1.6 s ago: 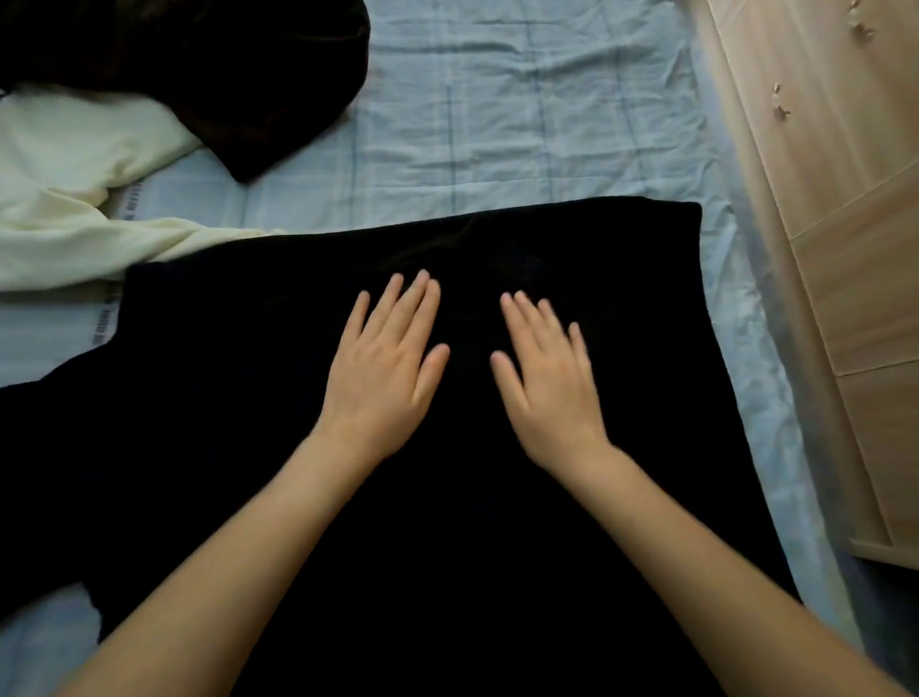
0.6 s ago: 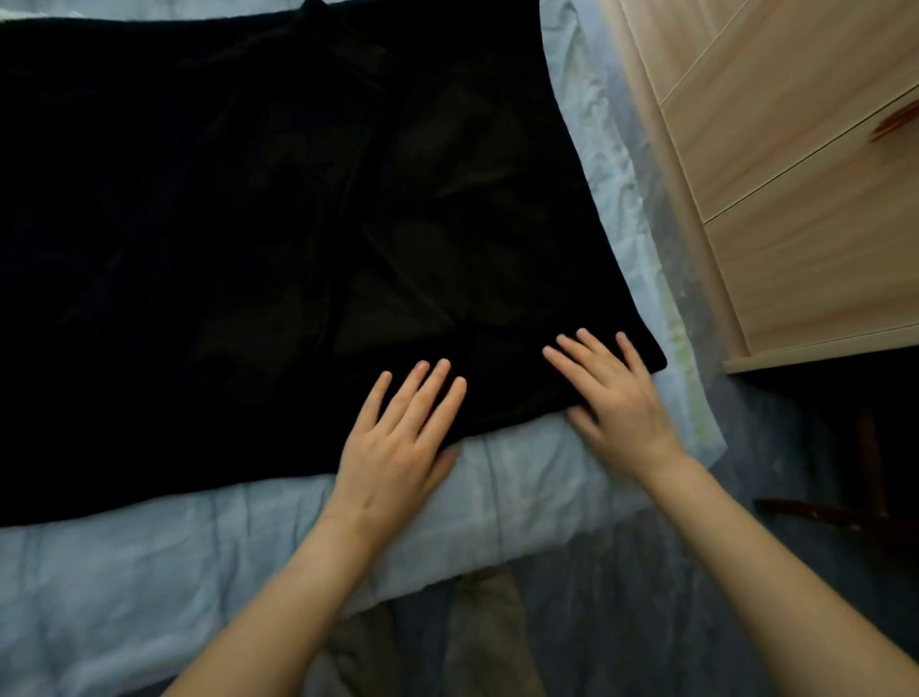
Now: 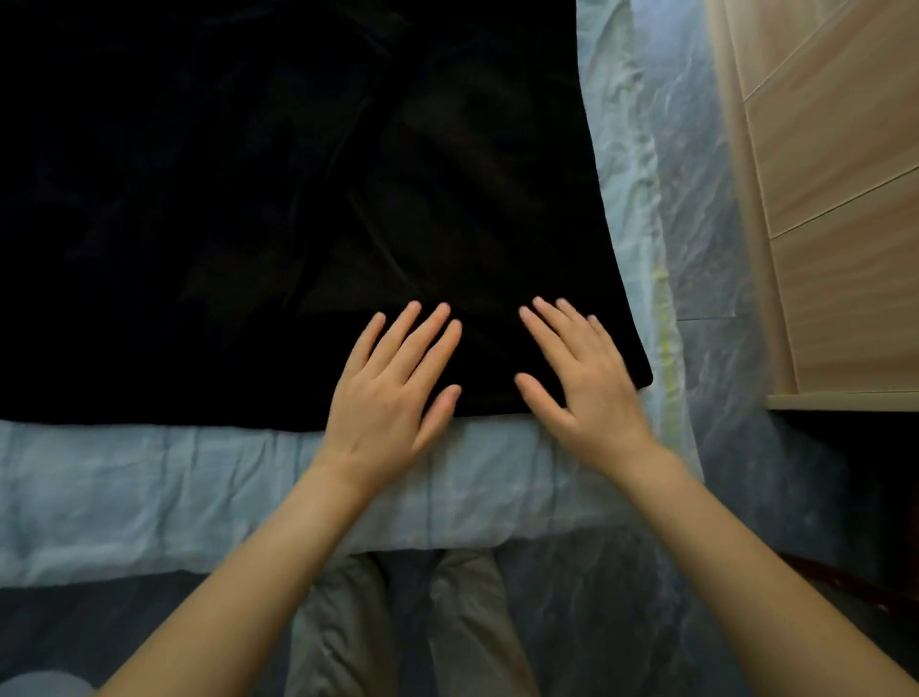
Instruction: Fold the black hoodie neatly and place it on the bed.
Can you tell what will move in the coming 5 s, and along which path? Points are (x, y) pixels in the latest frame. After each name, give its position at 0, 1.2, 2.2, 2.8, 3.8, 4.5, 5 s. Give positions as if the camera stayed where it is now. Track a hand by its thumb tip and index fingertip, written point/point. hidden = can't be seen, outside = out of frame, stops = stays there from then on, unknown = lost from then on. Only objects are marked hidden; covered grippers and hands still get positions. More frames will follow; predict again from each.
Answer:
black hoodie: (244, 187) (244, 187) (2, 184) (292, 215) (296, 202) (121, 127) (204, 186)
left hand: (454, 375)/(450, 318) outside outside (121, 189)/(113, 133) (103, 247)/(101, 194) (19, 205)/outside (35, 325)/outside
right hand: (520, 368)/(524, 310) outside outside (246, 119)/(265, 55) (203, 221)/(200, 159) outside (49, 148)/outside

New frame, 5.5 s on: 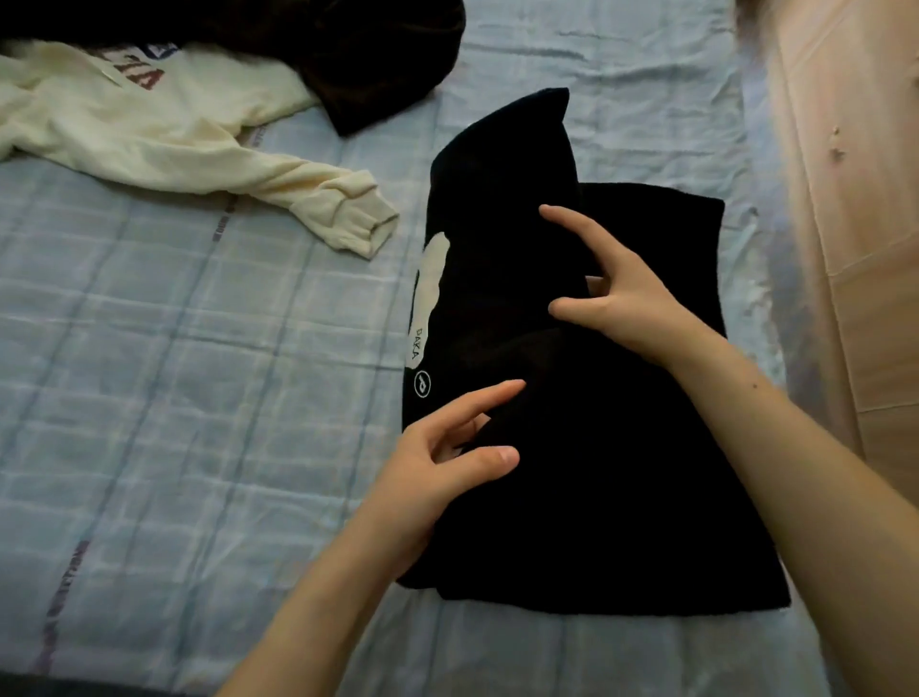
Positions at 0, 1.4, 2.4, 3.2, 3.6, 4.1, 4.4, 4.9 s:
black hoodie: (567, 395) (616, 393) (616, 393) (616, 393) (602, 371) (605, 359) (623, 343) (706, 409)
left hand: (520, 463)/(523, 389) (608, 345)/(587, 303) (615, 376)/(601, 329) (595, 490)/(594, 433) (556, 222)/(528, 189) (561, 197)/(550, 178) (582, 170)/(559, 156) (655, 290)/(591, 261)
right hand: (550, 312)/(537, 214) (645, 336)/(647, 295) (674, 357)/(676, 314) (687, 443)/(680, 392) (688, 267)/(695, 226) (676, 255)/(676, 200) (721, 237)/(720, 187) (883, 382)/(827, 309)

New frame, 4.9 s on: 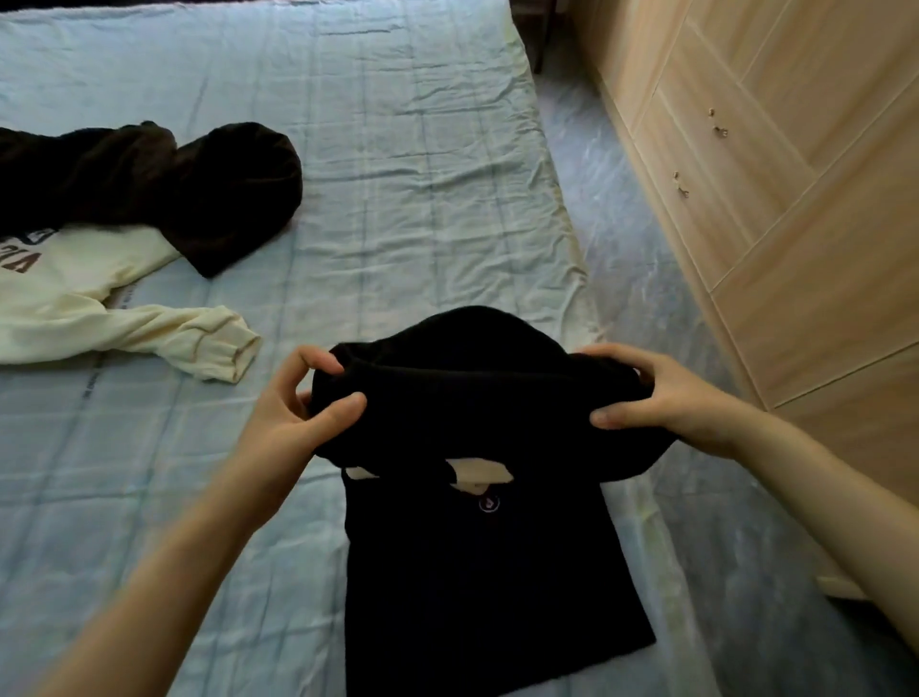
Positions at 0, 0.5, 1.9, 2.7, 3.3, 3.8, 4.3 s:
black hoodie: (488, 474) (476, 590) (485, 580) (486, 594) outside hidden hidden
left hand: (358, 399)/(333, 376) outside/(367, 665) (428, 580)/(413, 513) (406, 621)/(330, 531) outside unknown
right hand: (598, 425)/(570, 364) (583, 682)/(551, 580) (516, 555)/(515, 496) (565, 599)/(619, 499) outside unknown

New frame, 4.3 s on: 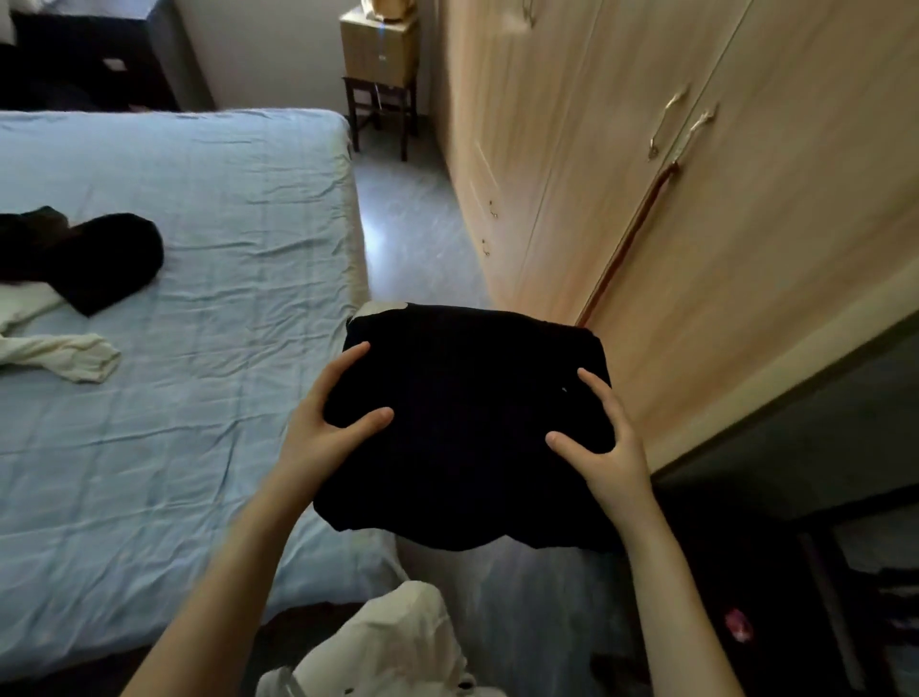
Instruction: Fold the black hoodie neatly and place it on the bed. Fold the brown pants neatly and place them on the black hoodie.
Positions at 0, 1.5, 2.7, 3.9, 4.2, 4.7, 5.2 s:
black hoodie: (471, 427) (362, 39) (222, 110) (222, 132) stops
left hand: (391, 413)/(371, 345) (335, 44)/(310, 19) (222, 123)/(196, 116) (207, 110)/(191, 113) (205, 28)/(195, 33) (306, 25)/(303, 42) (381, 68)/(380, 88)
right hand: (550, 433)/(576, 369) (384, 35)/(378, 6) (230, 101)/(208, 90) (209, 94)/(195, 97) (205, 6)/(189, 7) (290, 23)/(277, 36) (344, 61)/(330, 75)

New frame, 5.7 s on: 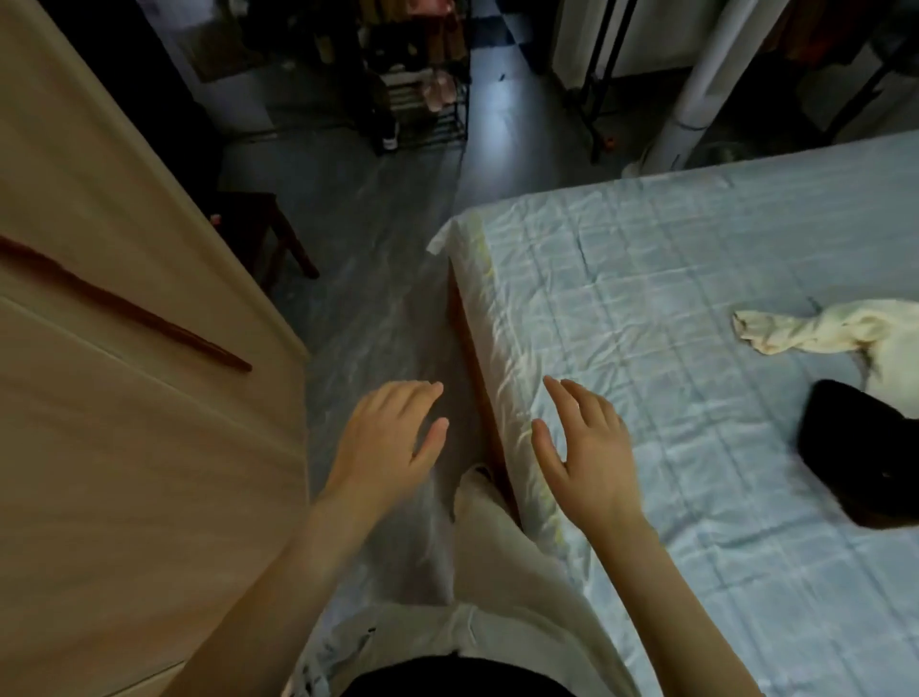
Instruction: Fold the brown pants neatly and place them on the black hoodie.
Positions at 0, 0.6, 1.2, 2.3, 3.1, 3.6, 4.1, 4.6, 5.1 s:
left hand: (441, 417)/(434, 393) (401, 141)/(399, 142) outside outside outside outside outside outside outside
right hand: (539, 422)/(548, 384) (473, 144)/(480, 137) outside/(459, 3) outside outside (900, 23)/(909, 40) outside outside (901, 334)/outside

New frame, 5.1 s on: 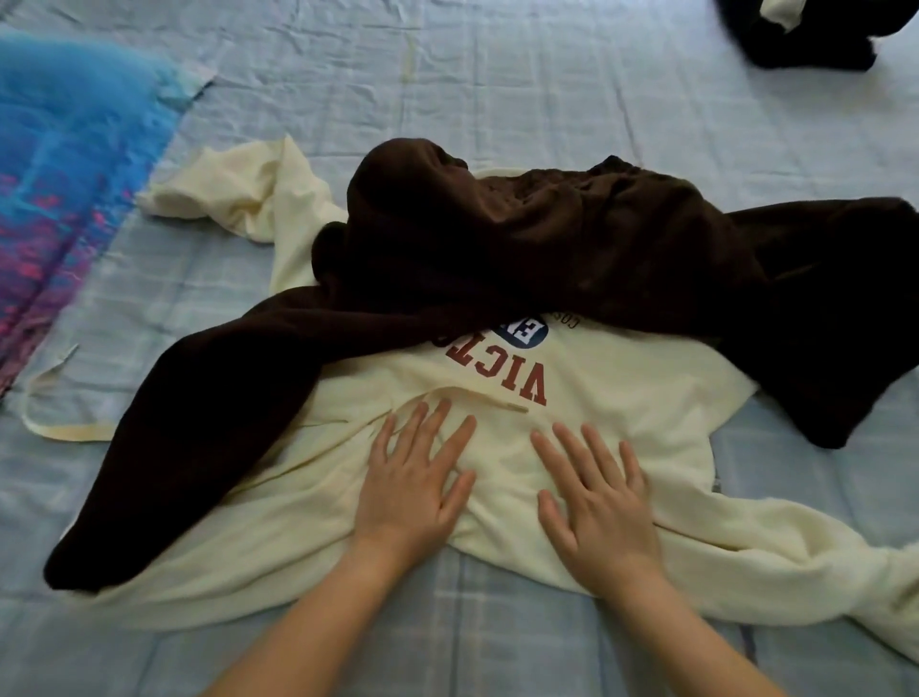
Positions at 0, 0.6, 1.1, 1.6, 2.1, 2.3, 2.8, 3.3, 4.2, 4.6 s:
brown pants: (524, 251) (524, 251) (524, 251) (524, 251) (554, 538) (535, 536) (576, 655) outside hidden hidden
cream hoodie with red lettering: (510, 431) (512, 421) (536, 629) outside outside stops
left hand: (467, 469)/(466, 419) (445, 458)/(445, 458) outside outside (468, 526)/(375, 438) (449, 610)/(406, 488) outside unknown
right hand: (543, 491)/(543, 433) (570, 462)/(575, 476) outside outside (679, 509)/(716, 433) (655, 571)/(724, 461) outside unknown

